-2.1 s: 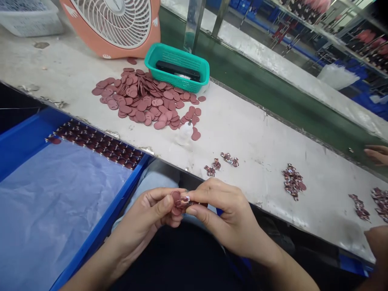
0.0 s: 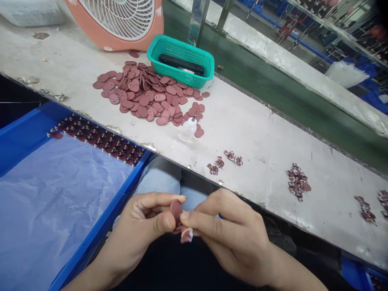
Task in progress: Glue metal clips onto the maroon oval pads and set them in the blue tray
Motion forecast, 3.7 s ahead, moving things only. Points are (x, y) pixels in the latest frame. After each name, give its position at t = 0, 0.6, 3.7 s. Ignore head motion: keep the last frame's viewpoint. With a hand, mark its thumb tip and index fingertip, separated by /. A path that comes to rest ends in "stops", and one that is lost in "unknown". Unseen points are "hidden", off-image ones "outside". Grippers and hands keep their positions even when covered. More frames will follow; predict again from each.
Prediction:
maroon oval pad: (176, 211) (175, 201) (50, 148)
small metal clip: (186, 234) (182, 216) (35, 146)
left hand: (180, 213)/(183, 202) (179, 203)/(183, 196) (46, 146)/(45, 150)
right hand: (198, 224)/(180, 219) (192, 214)/(178, 210) unknown

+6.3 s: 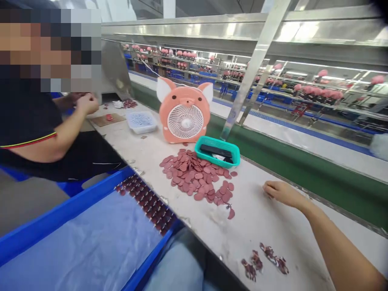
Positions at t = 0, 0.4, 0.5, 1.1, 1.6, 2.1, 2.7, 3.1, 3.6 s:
translucent glue bottle: (219, 213) (219, 213) (219, 213) (219, 213) (256, 238) (251, 290) outside outside outside
maroon oval pad: hidden hidden hidden hidden (182, 193) outside (208, 278) outside outside
small metal clip: (267, 195) (279, 220) stops
right hand: (260, 186)/(265, 192) (252, 217)/(249, 219) (250, 221)/(247, 221) (215, 221)/(219, 207) (246, 237)/(240, 231) outside/(230, 277) outside outside outside

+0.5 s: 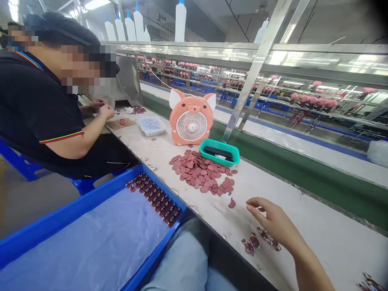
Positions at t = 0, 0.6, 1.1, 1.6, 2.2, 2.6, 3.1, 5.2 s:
translucent glue bottle: (221, 205) (221, 205) (252, 214) (248, 248) (285, 270) (281, 286) (276, 286) (221, 210)
maroon oval pad: hidden hidden (192, 182) (226, 259) (216, 238) (219, 245) (220, 245) hidden
right hand: (248, 205)/(246, 207) (219, 207)/(222, 197) (245, 213)/(240, 211) (227, 249)/(233, 241) (279, 278)/(275, 251) outside/(269, 262) outside/(261, 265) (212, 210)/(219, 202)

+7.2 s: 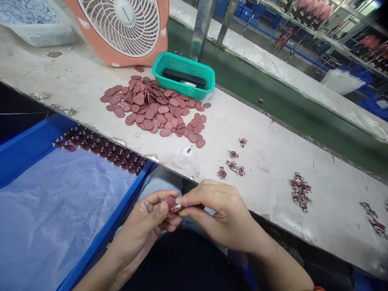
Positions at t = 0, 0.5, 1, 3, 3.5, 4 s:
translucent glue bottle: (184, 157) (184, 157) (184, 157) (184, 157) (184, 157) (197, 166)
maroon oval pad: (171, 203) (169, 203) (168, 206) (63, 154) (77, 152) (77, 152)
small metal clip: (176, 209) (173, 211) (172, 214) hidden (66, 148) (66, 148)
left hand: (171, 201)/(176, 197) (170, 200)/(174, 196) (169, 204)/(175, 201) (73, 152)/(69, 152) (112, 131)/(109, 119) (123, 115)/(126, 116)
right hand: (181, 210)/(176, 207) (178, 211)/(174, 209) (175, 219)/(169, 212) unknown

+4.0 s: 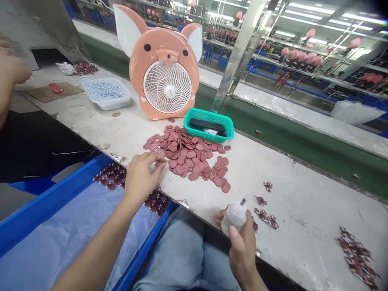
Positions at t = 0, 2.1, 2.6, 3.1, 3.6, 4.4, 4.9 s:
translucent glue bottle: (234, 218) outside outside outside outside (233, 212) (235, 211)
maroon oval pad: (159, 162) (203, 287) (203, 283) (203, 283) (204, 283) (200, 262) (198, 253)
left hand: (166, 163)/(167, 163) outside/(203, 270) outside/(203, 266) outside/(203, 266) outside/(205, 267) unknown
right hand: (230, 222)/(226, 210) outside outside outside outside/(273, 285) (221, 216)/(224, 200) (261, 225)/(257, 223)

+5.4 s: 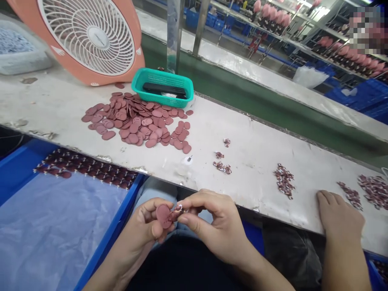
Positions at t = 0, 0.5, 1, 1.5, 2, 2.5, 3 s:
maroon oval pad: (164, 215) (156, 218) (149, 215) (145, 214) (143, 217) (138, 223) (117, 235)
small metal clip: (177, 211) (168, 215) (161, 219) (158, 219) (155, 221) (148, 224) (136, 232)
left hand: (164, 223)/(169, 210) (161, 224)/(169, 215) (156, 225)/(162, 217) (154, 226)/(163, 215) (154, 225)/(163, 214) (146, 230)/(159, 216) (129, 236)/(156, 225)
right hand: (178, 218)/(176, 211) (171, 219)/(169, 215) (166, 222)/(162, 219) (165, 220)/(162, 219) (164, 219)/(160, 220) (156, 235)/(151, 211) (148, 242)/(146, 223)

